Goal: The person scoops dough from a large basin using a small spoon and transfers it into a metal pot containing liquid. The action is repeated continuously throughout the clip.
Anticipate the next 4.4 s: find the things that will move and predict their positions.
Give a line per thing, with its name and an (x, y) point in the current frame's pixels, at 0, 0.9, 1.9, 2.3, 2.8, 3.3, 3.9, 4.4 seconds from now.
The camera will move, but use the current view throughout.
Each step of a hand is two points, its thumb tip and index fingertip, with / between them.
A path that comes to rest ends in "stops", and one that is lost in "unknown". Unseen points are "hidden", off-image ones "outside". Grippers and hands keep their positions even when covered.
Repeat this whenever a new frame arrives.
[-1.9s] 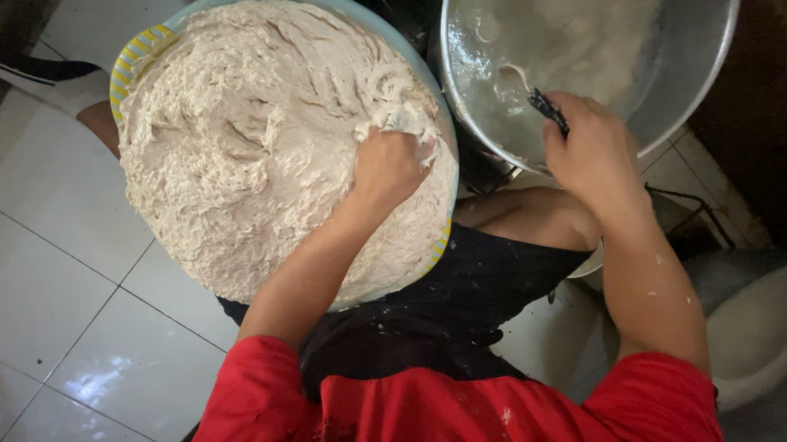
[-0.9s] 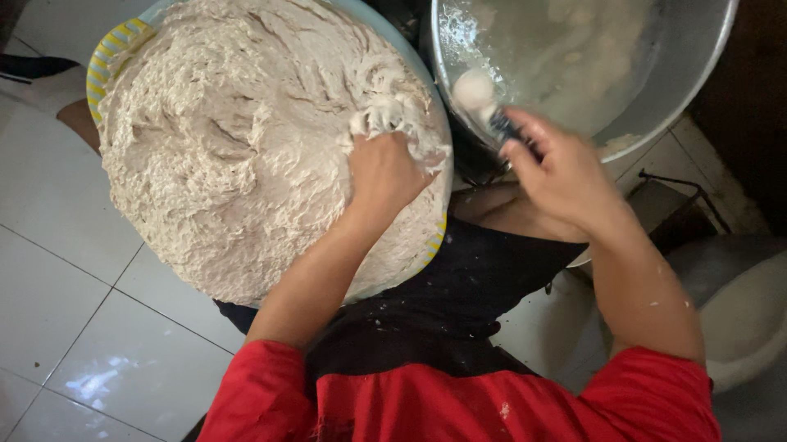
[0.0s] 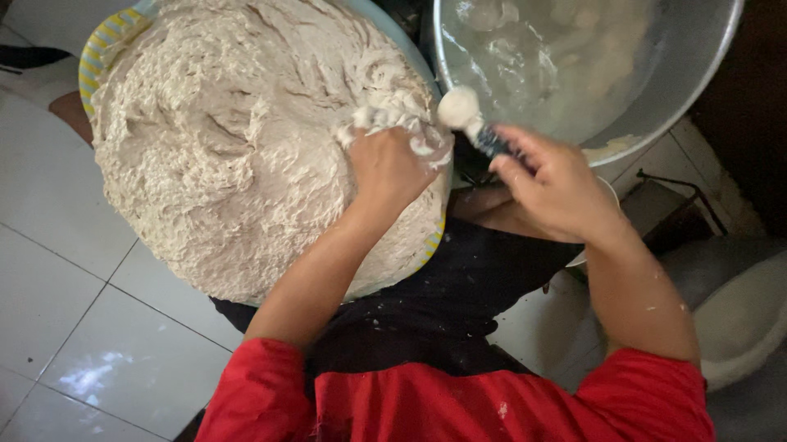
small white spoon with black handle: (480, 131) (453, 159) (563, 58) (484, 122) (461, 146) (532, 72) (483, 119) (478, 131)
left hand: (447, 151)/(420, 149) (434, 150)/(418, 138) (444, 107)/(424, 99) (445, 133)/(428, 123) (449, 137)/(436, 125) (446, 132)/(428, 122) (445, 143)/(415, 138) (444, 142)/(427, 128)
right hand: (499, 162)/(492, 130) (472, 190)/(463, 161) (572, 93)/(578, 60) (513, 146)/(506, 116) (487, 173)/(472, 140) (540, 112)/(540, 78) (505, 152)/(494, 118) (505, 159)/(499, 125)

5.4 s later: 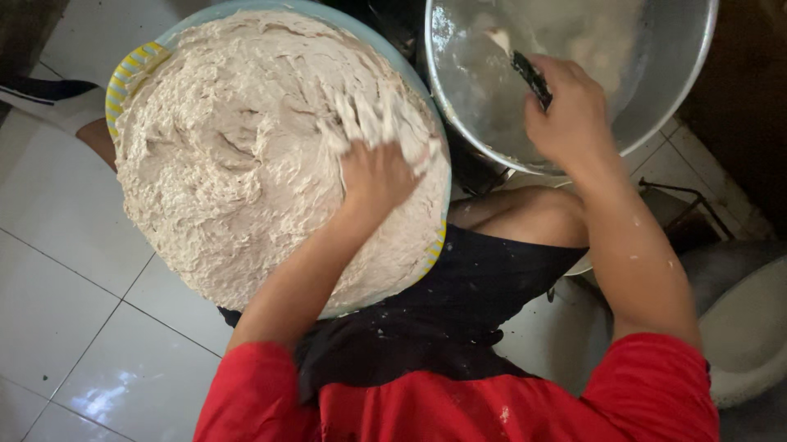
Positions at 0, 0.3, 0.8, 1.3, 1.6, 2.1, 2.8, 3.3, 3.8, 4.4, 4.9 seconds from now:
small white spoon with black handle: (516, 60) (529, 89) (459, 128) (465, 118) (505, 83) (444, 151) (449, 141) (474, 113) (501, 85) (447, 140) (476, 117)
left hand: (430, 165)/(388, 163) (428, 139)/(386, 139) (432, 146)/(415, 128) (431, 142)/(399, 144) (430, 138)/(412, 138) (428, 143)/(412, 138) (431, 149)/(415, 135) (417, 160)/(398, 145) (429, 133)/(413, 133) (431, 141)/(409, 137) (429, 140)/(413, 136)
right hand: (530, 100)/(527, 64) (539, 113)/(539, 84) (483, 158)/(476, 125) (484, 149)/(476, 117) (513, 115)/(512, 82) (468, 177)/(456, 145) (474, 168)/(470, 131) (493, 144)/(482, 118) (514, 121)/(513, 94) (476, 165)/(463, 134) (497, 146)/(489, 114)

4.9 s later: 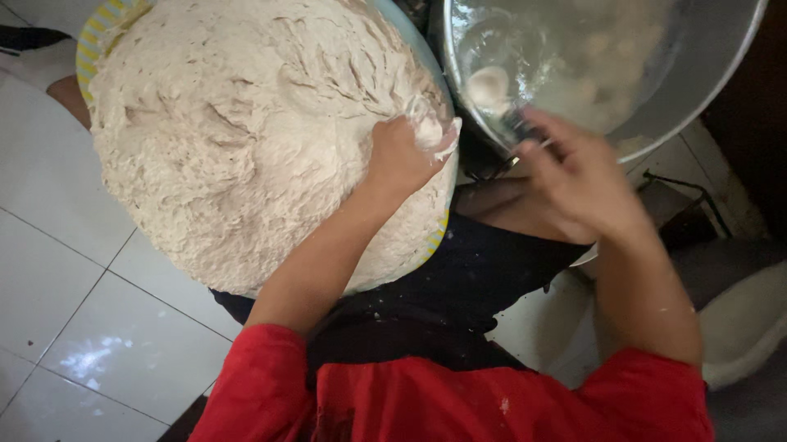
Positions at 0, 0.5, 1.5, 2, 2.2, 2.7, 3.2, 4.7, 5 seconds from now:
small white spoon with black handle: (509, 115) (484, 141) (557, 57) (479, 127) (474, 135) (526, 100) (483, 134) (495, 128) (473, 145)
left hand: (454, 134)/(436, 129) (427, 129)/(411, 128) (449, 121)/(427, 127) (459, 130)/(445, 116) (454, 131)/(440, 118) (460, 122)/(436, 125) (457, 134)/(437, 129) (457, 136)/(444, 129) (457, 141)/(443, 130)
right hand: (529, 149)/(523, 113) (512, 169)/(496, 138) (560, 99)/(564, 65) (501, 159)/(494, 121) (501, 164)/(488, 132) (541, 131)/(539, 100) (509, 162)/(493, 129) (522, 160)/(510, 121) (497, 173)/(480, 148)

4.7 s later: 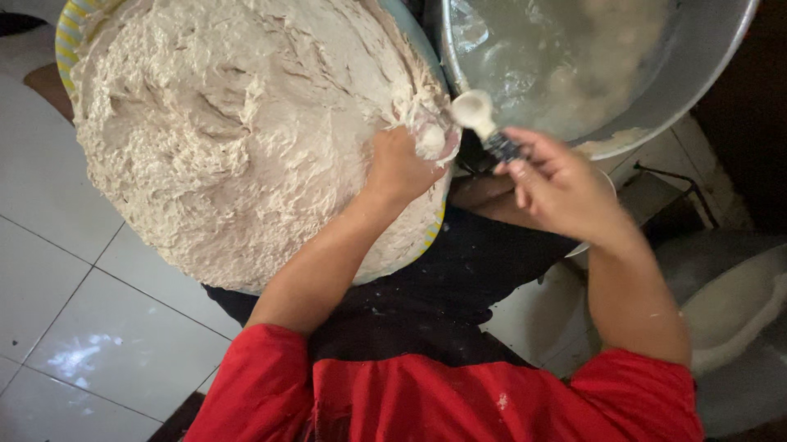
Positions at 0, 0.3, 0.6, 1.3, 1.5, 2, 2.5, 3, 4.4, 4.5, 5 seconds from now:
small white spoon with black handle: (491, 135) (469, 152) (527, 82) (479, 133) (463, 150) (574, 123) (464, 168) (553, 86) (536, 66) (526, 91) (478, 145)
left hand: (452, 143)/(439, 134) (451, 147)/(438, 135) (436, 153)/(417, 147) (445, 148)/(432, 131) (445, 148)/(427, 137) (454, 148)/(429, 145) (447, 159)/(431, 148) (453, 150)/(424, 150) (427, 158)/(399, 157) (441, 145)/(418, 152) (456, 138)/(446, 126)
right hand: (518, 168)/(506, 129) (493, 181)/(476, 155) (534, 126)/(533, 87) (508, 157)/(500, 132) (488, 179)/(480, 151) (566, 136)/(570, 116) (486, 195)/(477, 165) (557, 122)/(568, 84) (541, 101)/(547, 72) (534, 119)/(543, 91) (502, 178)/(500, 141)

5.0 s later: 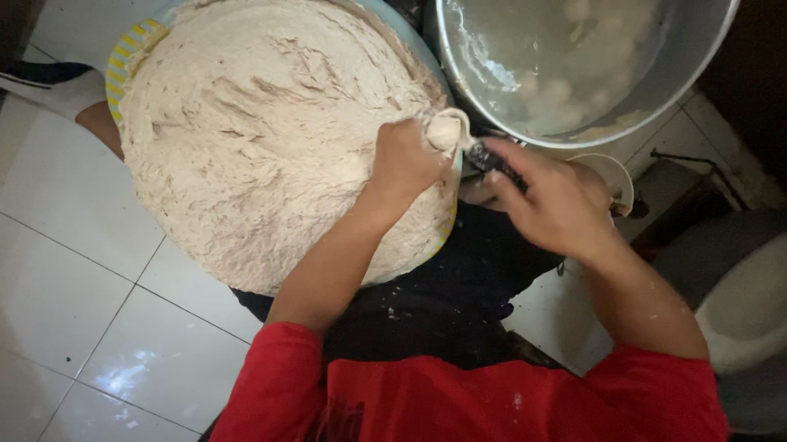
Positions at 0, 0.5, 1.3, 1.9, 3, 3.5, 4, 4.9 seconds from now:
small white spoon with black handle: (471, 147) (543, 90) (532, 100) (465, 165) (491, 132) (548, 64) (463, 159) (464, 157)
left hand: (452, 141)/(441, 129) (458, 148)/(421, 155) (458, 155)/(423, 155) (446, 154)/(432, 147) (449, 169)/(429, 152) (448, 149)/(430, 151) (443, 147)/(428, 143) (448, 153)/(429, 146)
right hand: (497, 180)/(494, 142) (552, 116)/(552, 79) (541, 132)/(544, 92) (489, 192)/(471, 159) (513, 159)/(499, 129) (553, 100)/(557, 71) (490, 184)/(479, 155) (491, 183)/(473, 151)

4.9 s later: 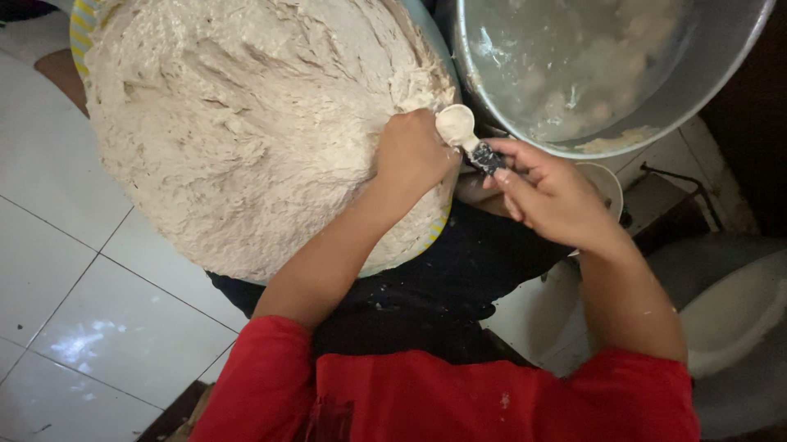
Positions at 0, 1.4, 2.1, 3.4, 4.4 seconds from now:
small white spoon with black handle: (475, 147) (566, 73) (542, 67) (485, 122) (487, 123)
left hand: (456, 142)/(435, 134) (467, 144)/(440, 145) (447, 163)/(429, 154) (445, 124)/(434, 119) (452, 124)/(430, 118)
right hand: (500, 176)/(484, 142) (566, 108)/(568, 77) (544, 109)/(546, 73) (515, 148)/(504, 114) (511, 157)/(508, 115)

